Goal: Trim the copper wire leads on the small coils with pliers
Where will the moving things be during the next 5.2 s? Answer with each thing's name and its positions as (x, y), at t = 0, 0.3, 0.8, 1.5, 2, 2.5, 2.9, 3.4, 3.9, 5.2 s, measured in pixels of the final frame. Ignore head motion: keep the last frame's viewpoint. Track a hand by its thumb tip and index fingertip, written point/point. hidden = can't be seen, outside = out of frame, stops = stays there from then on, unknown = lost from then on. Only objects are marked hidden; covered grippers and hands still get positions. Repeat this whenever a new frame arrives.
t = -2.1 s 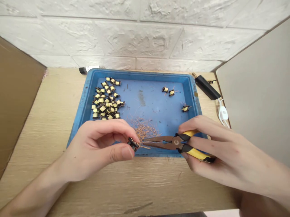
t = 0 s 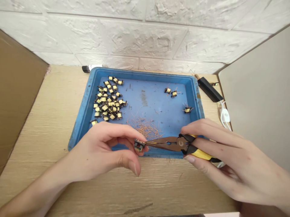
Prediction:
yellow-handled needle-nose pliers: (182, 144) (180, 145) (178, 155) (182, 143) (181, 145) (194, 117) (196, 122) (171, 144) (175, 146) (172, 147)
small yellow and black coil: (140, 145) (138, 146) (131, 161) (118, 146) (129, 151) (110, 117) (135, 142) (146, 155) (149, 153) (149, 155)
left hand: (143, 162)/(149, 148) (146, 157)/(146, 153) (150, 167)/(135, 174) (140, 154)/(133, 154) (146, 171)/(140, 160) (121, 118)/(123, 117) (152, 142)/(132, 155) (163, 165)/(151, 172) (153, 155)/(143, 163) (152, 151)/(144, 158)
right hand: (188, 150)/(186, 155) (187, 152)/(183, 151) (187, 159)/(182, 161) (189, 150)/(186, 154) (188, 152)/(192, 157) (191, 126)/(197, 135) (180, 130)/(182, 140) (151, 153)/(154, 158) (157, 152)/(155, 158) (158, 151)/(160, 162)

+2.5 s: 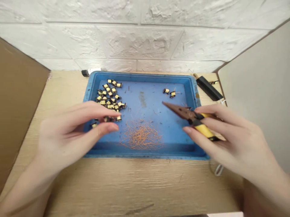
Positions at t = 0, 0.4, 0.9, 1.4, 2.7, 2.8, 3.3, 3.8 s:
yellow-handled needle-nose pliers: (192, 118) (194, 123) (168, 145) (172, 148) (169, 149) (169, 149) (165, 151) (174, 152)
small yellow and black coil: (108, 120) (132, 144) (144, 157) (147, 155) (147, 157) (147, 157) (147, 158) (147, 160)
left hand: (119, 120)/(121, 120) (149, 144)/(130, 157) (160, 166)/(150, 173) (151, 157)/(141, 165) (149, 153)/(143, 160) (150, 153)/(143, 160) (151, 159)/(148, 159) (139, 153)/(148, 159)
right hand: (189, 127)/(196, 135) (178, 131)/(180, 141) (149, 155)/(151, 160) (155, 153)/(153, 160) (156, 152)/(157, 164) (156, 152)/(157, 164) (155, 153)/(158, 166) (158, 152)/(156, 165)

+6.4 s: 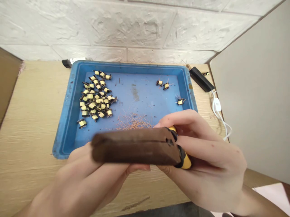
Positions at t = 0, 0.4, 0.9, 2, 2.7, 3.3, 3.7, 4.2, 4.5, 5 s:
yellow-handled needle-nose pliers: (169, 148) (177, 138) (204, 92) (184, 88) (190, 88) (156, 102) (154, 104) stops
small yellow and black coil: hidden (148, 157) hidden (125, 102) stops
small yellow and black coil: (180, 101) (180, 101) (180, 101) (186, 95) (187, 99) hidden hidden (141, 130) (139, 127) (142, 125)
right hand: (150, 148)/(154, 169) (146, 154)/(154, 156) (191, 99)/(197, 110) (180, 100)/(182, 108) (172, 105)/(169, 104) (147, 130)/(147, 131) (142, 140)/(144, 132) (143, 130)/(147, 131) (143, 130)/(147, 132) (139, 127)/(146, 133)

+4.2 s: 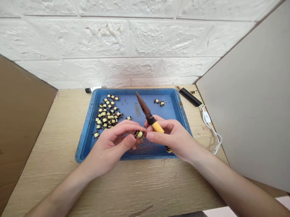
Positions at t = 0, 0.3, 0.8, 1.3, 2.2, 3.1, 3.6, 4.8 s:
yellow-handled needle-nose pliers: (151, 119) (151, 120) (150, 120) (163, 117) (169, 136) (168, 137) (169, 134) (171, 137)
small yellow and black coil: (140, 134) (139, 134) (141, 133) (134, 136) (125, 137) (127, 139) (126, 134) (129, 143)
left hand: (141, 135)/(150, 132) (139, 132)/(149, 131) (139, 136)/(151, 129) (140, 137)/(138, 136) (132, 133)/(131, 135) (136, 140)/(134, 138) (128, 131)/(137, 128) (137, 146)/(136, 146)
right hand: (143, 138)/(146, 139) (143, 138)/(146, 140) (140, 136)/(145, 141) (156, 126)/(162, 139) (173, 134)/(181, 144) (170, 135)/(180, 145) (172, 132)/(185, 143) (175, 132)/(185, 144)

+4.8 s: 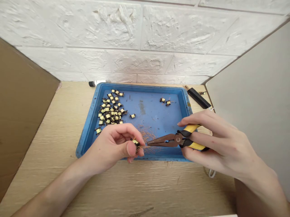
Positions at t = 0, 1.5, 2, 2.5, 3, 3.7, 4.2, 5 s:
yellow-handled needle-nose pliers: (179, 139) (181, 137) (179, 143) (196, 119) (175, 135) (172, 146) (172, 145) (184, 134)
small yellow and black coil: (135, 143) (139, 142) (136, 153) (130, 147) (125, 142) (129, 144) (129, 144) (122, 159)
left hand: (146, 148)/(142, 147) (150, 145)/(148, 145) (148, 157)/(147, 163) unknown
right hand: (183, 134)/(194, 148) (184, 136)/(199, 148) (177, 148)/(193, 152) (188, 125)/(196, 137) (172, 141)/(192, 149) (171, 148)/(185, 154) (171, 150)/(185, 154) (186, 136)/(199, 147)

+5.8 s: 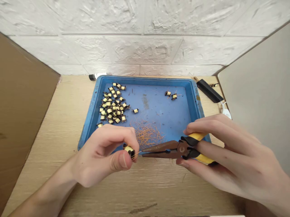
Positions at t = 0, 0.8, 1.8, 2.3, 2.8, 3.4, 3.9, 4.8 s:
yellow-handled needle-nose pliers: (183, 149) (180, 154) (185, 139) (185, 150) (183, 150) (183, 151) (181, 137) (179, 147)
small yellow and black coil: (130, 151) (134, 156) (120, 147) (124, 148) (126, 150) (125, 152) (106, 144) (127, 146)
left hand: (144, 162)/(134, 167) (151, 166)/(133, 171) (131, 153)/(125, 164) (132, 155)/(129, 165) (136, 159)/(132, 169) (141, 167)/(131, 174) (120, 150)/(118, 161) (131, 151)/(136, 159)
right hand: (178, 152)/(195, 157) (182, 155)/(196, 162) (185, 142)/(204, 152) (183, 151)/(200, 159) (182, 151)/(199, 161) (181, 156)/(199, 163) (182, 138)/(202, 150) (179, 150)/(194, 158)

